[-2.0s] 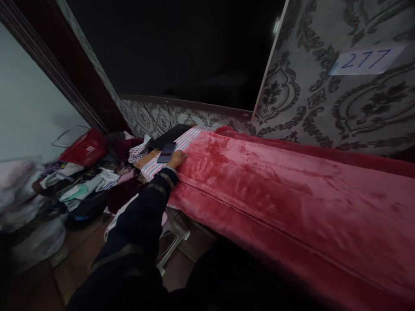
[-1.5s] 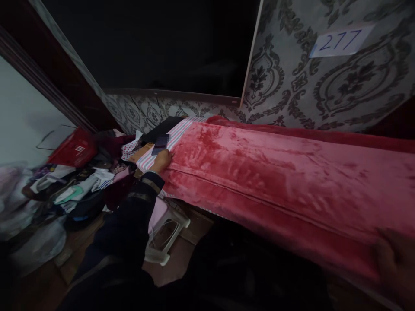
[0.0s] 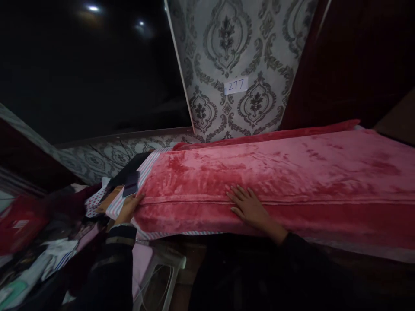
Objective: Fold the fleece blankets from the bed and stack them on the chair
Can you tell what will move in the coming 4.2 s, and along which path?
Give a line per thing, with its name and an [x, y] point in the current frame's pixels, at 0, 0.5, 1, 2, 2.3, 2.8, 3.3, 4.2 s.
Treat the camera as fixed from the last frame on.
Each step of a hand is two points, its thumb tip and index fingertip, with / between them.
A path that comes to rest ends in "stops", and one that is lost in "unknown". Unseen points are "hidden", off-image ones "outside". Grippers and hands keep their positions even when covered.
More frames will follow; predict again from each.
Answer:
left hand: [145, 194]/[144, 197] [199, 185]/[198, 174] [207, 188]/[206, 178] [244, 180]/[242, 170] [242, 181]/[239, 171] [242, 182]/[238, 172] [261, 165]/[257, 156] [264, 168]/[260, 158]
right hand: [230, 207]/[224, 194] [272, 184]/[271, 172] [285, 184]/[283, 173] [323, 167]/[323, 157] [348, 164]/[346, 153] outside [303, 158]/[295, 148] [372, 142]/[372, 139]

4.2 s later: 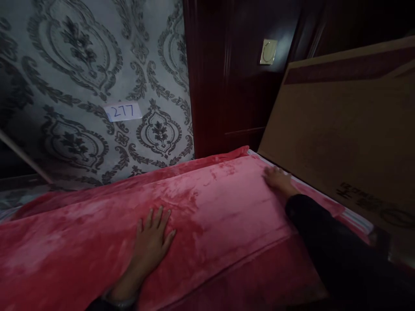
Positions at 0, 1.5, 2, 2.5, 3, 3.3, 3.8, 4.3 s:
left hand: [170, 229]/[169, 212] [159, 216]/[155, 202] [96, 215]/[94, 204] [98, 220]/[97, 210] [96, 215]/[97, 205] [97, 216]/[98, 206] [84, 273]/[94, 247] [82, 275]/[92, 248]
right hand: [260, 174]/[261, 169] [223, 172]/[221, 162] [113, 215]/[118, 201] [174, 189]/[177, 181] [134, 231]/[139, 215] [219, 201]/[227, 192] [82, 287]/[93, 255] [221, 225]/[228, 208]

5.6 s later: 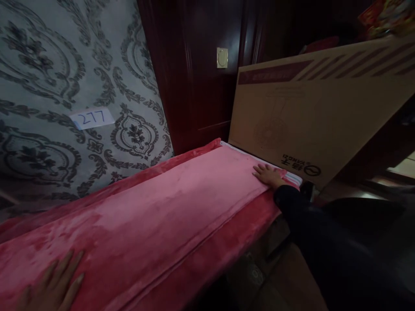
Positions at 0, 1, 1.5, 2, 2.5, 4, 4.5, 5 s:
right hand: [251, 171]/[250, 166] [187, 181]/[181, 174] unknown

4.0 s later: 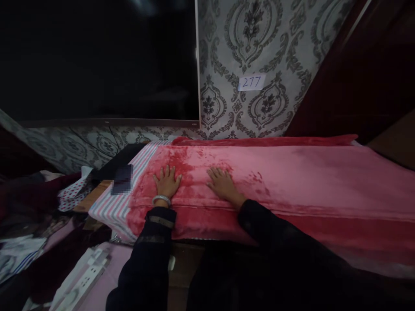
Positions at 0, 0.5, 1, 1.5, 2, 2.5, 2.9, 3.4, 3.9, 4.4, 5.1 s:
left hand: [179, 176]/[174, 167] [179, 175]/[173, 167] [179, 174]/[174, 167] [180, 173]/[174, 165] [179, 170]/[173, 163] [187, 186]/[184, 176] [187, 191]/[184, 179] [187, 167]/[184, 159] [188, 170]/[185, 163] [175, 165]/[168, 157] [145, 168]/[140, 167]
right hand: [207, 184]/[207, 172] [194, 175]/[196, 165] [242, 172]/[249, 162] [251, 184]/[254, 173] [248, 194]/[248, 181] [308, 193]/[309, 183] [242, 192]/[240, 179] [196, 179]/[192, 169] [209, 152]/[207, 147] [181, 178]/[173, 171] [168, 181]/[157, 174]

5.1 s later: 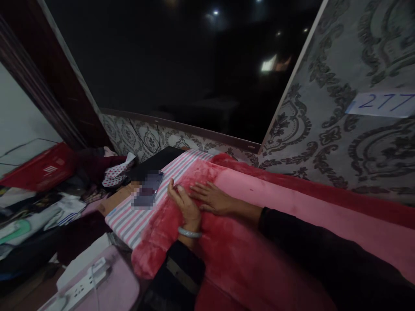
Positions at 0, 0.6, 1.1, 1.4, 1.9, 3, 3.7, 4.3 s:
left hand: [177, 187]/[172, 180] [174, 190]/[171, 183] [176, 190]/[173, 184] [180, 189]/[175, 181] [195, 207]/[194, 190] [172, 241]/[163, 221] [174, 233]/[162, 214] [212, 245]/[205, 220]
right hand: [198, 208]/[188, 193] [198, 186]/[192, 175] [212, 166]/[212, 159] [203, 197]/[198, 185] [217, 229]/[211, 211] [198, 256]/[187, 232] [255, 276]/[244, 240] [212, 232]/[205, 211]

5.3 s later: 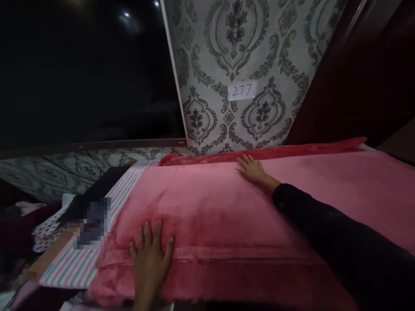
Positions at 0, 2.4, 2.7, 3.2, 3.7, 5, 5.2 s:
pink-red fleece blanket: [266, 207] hidden [300, 205] [299, 200] [295, 196] [297, 192] [294, 193]
right hand: [237, 165]/[238, 158] [272, 241]/[261, 224] [271, 241]/[260, 224] [253, 203]/[247, 188] [226, 177]/[222, 166] [246, 176]/[244, 167] [244, 167]/[245, 159]

